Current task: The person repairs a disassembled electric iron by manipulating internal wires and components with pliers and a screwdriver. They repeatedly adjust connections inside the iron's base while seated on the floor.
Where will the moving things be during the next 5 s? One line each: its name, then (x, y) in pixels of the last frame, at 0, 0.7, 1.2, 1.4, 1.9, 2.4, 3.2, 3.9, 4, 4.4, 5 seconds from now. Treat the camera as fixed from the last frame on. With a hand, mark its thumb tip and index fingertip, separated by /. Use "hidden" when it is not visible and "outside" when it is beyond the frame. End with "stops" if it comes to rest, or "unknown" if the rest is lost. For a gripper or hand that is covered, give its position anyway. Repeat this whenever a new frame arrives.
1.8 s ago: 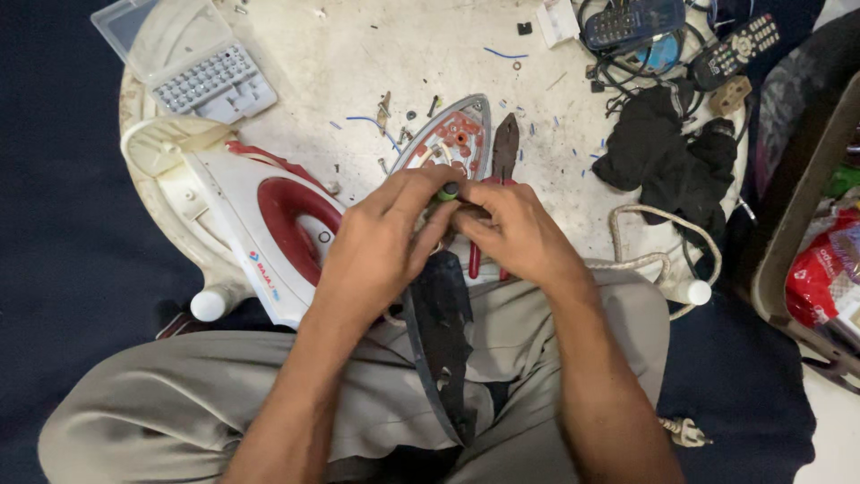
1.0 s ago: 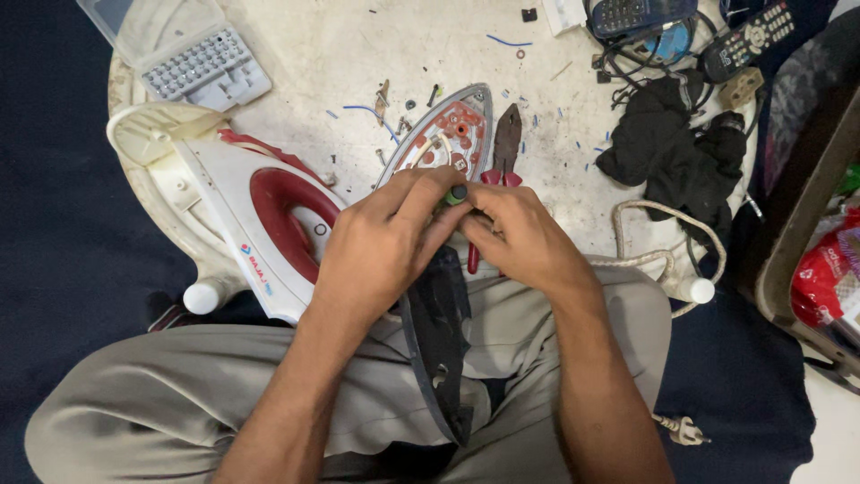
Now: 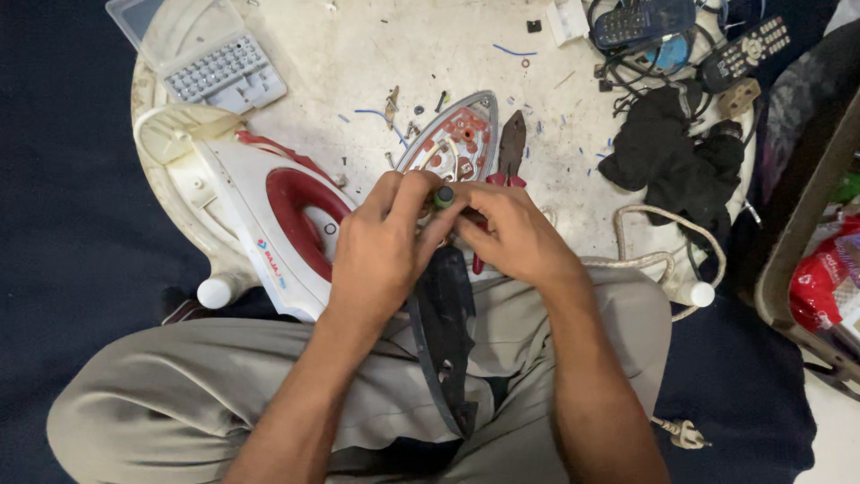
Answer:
green and black screwdriver: (443, 198) (455, 204) (443, 193) (450, 201) (468, 198) (456, 191) (463, 197) (454, 188) (456, 191) stops
left hand: (457, 207)/(435, 188) (459, 220)/(453, 183) (454, 211)/(439, 174) (458, 215)/(444, 179) (472, 213)/(471, 179) (460, 206)/(453, 167) (467, 212)/(458, 175) (461, 205)/(449, 167) (460, 207)/(451, 169) (454, 212)/(458, 165) (452, 213)/(453, 174)
right hand: (457, 224)/(444, 195) (453, 220)/(451, 193) (454, 223)/(449, 201) (449, 224)/(452, 207) (455, 226)/(459, 205) (449, 226)/(453, 213) stops

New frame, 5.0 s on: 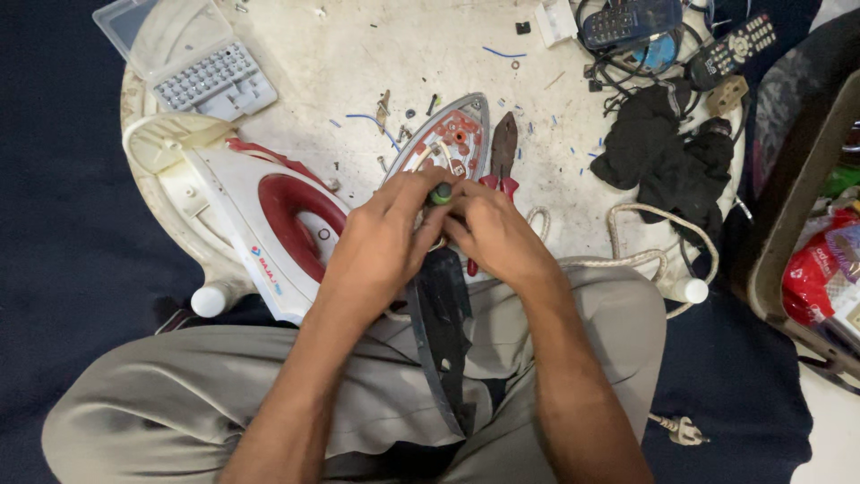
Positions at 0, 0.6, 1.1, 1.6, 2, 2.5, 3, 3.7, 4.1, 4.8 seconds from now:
green and black screwdriver: (441, 195) (436, 188) (446, 200) (433, 207) (450, 203) (451, 199) (457, 204) (434, 200) (434, 205) (436, 208)
left hand: (443, 213)/(443, 174) (437, 205)/(440, 166) (446, 215)/(457, 170) (443, 213)/(428, 196) (449, 222)/(462, 172) (444, 217)/(455, 174) (442, 226)/(450, 180) (433, 214)/(431, 172) (427, 224)/(435, 183) (428, 222)/(434, 181)
right hand: (445, 222)/(445, 209) (442, 221)/(440, 202) (450, 220)/(454, 205) (447, 232)/(443, 199) (446, 220)/(450, 191) (446, 221)/(442, 199) (469, 227)/(465, 200) (449, 257)/(445, 238) (447, 251)/(443, 242) (455, 274)/(434, 236)

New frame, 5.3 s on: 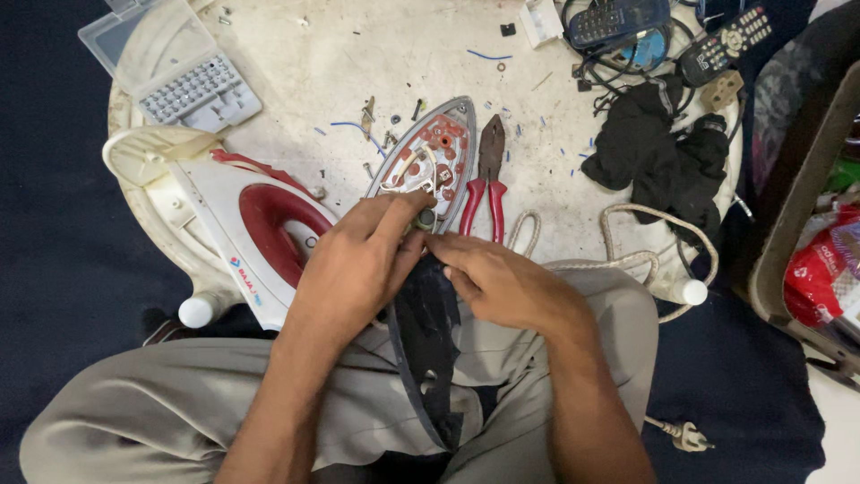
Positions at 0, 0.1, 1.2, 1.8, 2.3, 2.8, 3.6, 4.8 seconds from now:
metal iron soleplate with red sealant: (429, 161) (429, 161) (429, 161) (429, 161) (429, 161) (429, 161) (423, 169) (469, 159)
left hand: (421, 240)/(425, 200) (420, 237)/(421, 202) (421, 235)/(411, 197) (419, 234)/(409, 197) (416, 233)/(406, 196) (419, 228)/(406, 199) (420, 242)/(409, 242) (420, 237)/(409, 236)
right hand: (451, 275)/(431, 246) (452, 279)/(430, 246) (446, 285)/(424, 252) (440, 288)/(427, 250) (440, 284)/(421, 248) (439, 235)/(445, 209) (430, 235)/(426, 208) (430, 226)/(429, 203)

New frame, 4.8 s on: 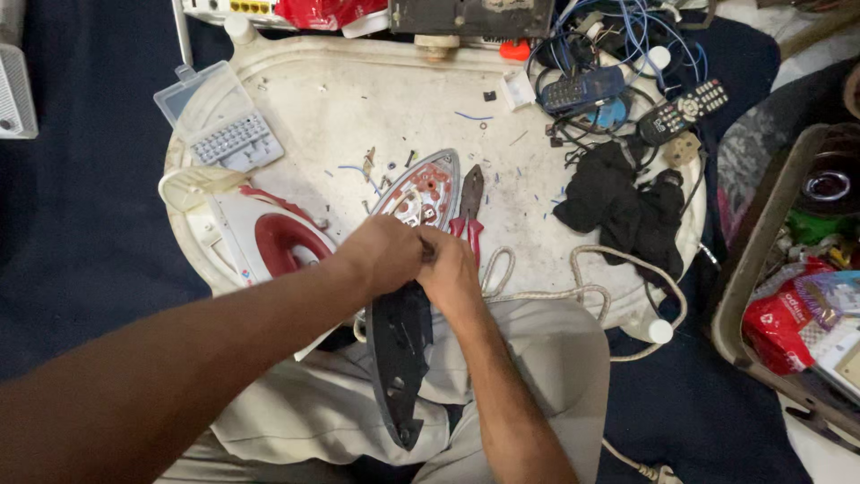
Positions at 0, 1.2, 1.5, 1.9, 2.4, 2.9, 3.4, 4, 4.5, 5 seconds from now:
metal iron soleplate with red sealant: (422, 198) (394, 202) (392, 206) (389, 205) (396, 197) (398, 195) (400, 191) (401, 190) (406, 191) (407, 195)
left hand: (403, 266)/(395, 265) (417, 262)/(417, 251) (422, 263)/(423, 255) (427, 268)/(424, 261) (431, 259)/(428, 256) (419, 258)/(418, 244) (429, 249)/(424, 239) (420, 266)/(424, 253) (429, 256)/(429, 254) (426, 252)/(425, 249)
right hand: (406, 255)/(407, 236) (409, 269)/(417, 252) (409, 260)/(415, 247) (400, 269)/(411, 252) (405, 259)/(413, 241) (413, 261)/(424, 240) (421, 250)/(427, 238) (412, 255)/(422, 238) (413, 252)/(420, 239) (409, 260)/(418, 250)

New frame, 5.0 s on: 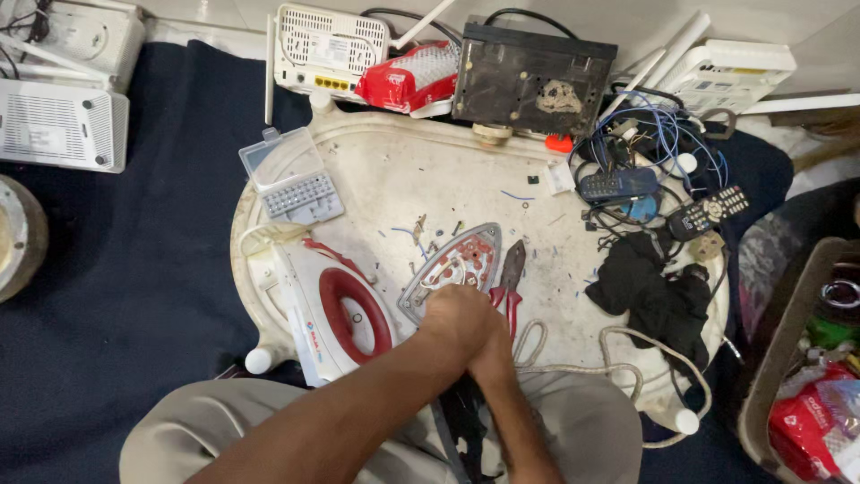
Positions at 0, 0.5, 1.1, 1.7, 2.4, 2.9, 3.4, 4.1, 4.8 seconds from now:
green and black screwdriver: hidden hidden hidden hidden hidden (473, 312) (457, 307) (453, 315) (448, 319)
left hand: (474, 326)/(472, 322) (470, 328)/(470, 324) (460, 336)/(460, 335) (467, 323)/(466, 316) (469, 325)/(468, 319) (469, 326)/(489, 300) (454, 321)/(465, 296) (452, 327)/(453, 302) (444, 333)/(454, 308)
right hand: (450, 328)/(459, 318) (450, 320)/(457, 309) (446, 321)/(453, 301) (448, 318)/(460, 305) (456, 317)/(465, 314) (453, 317)/(455, 315) (438, 314)/(470, 263) (443, 300)/(453, 284) (453, 335)/(465, 294)

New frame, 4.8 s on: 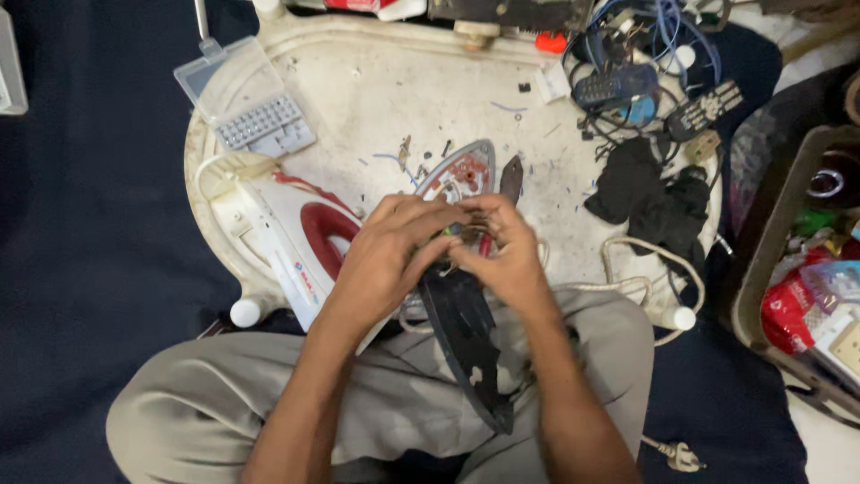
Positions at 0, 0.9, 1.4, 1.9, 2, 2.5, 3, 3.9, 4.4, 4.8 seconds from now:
green and black screwdriver: (453, 231) (459, 229) (456, 240) (456, 238) (456, 237) (457, 234) (451, 232) (464, 230) (465, 223) (466, 217)
metal iron soleplate with red sealant: (456, 183) (454, 183) (453, 190) (449, 190) (449, 188) (452, 185) (451, 183) (453, 183) (458, 175) (466, 167)
left hand: (451, 246)/(459, 218) (461, 243)/(460, 205) (457, 250)/(463, 215) (458, 247)/(455, 219) (457, 247)/(456, 219) (456, 250)/(460, 212) (450, 244)/(453, 218) (462, 245)/(466, 214) (465, 235)/(468, 201) (485, 225)/(465, 190)
right hand: (452, 250)/(461, 205) (464, 245)/(464, 229) (455, 254)/(467, 223) (459, 252)/(470, 238) (462, 251)/(471, 234) (455, 251)/(465, 230) (454, 244)/(457, 228) (457, 241)/(465, 224) (438, 234)/(453, 200) (435, 217)/(440, 210)

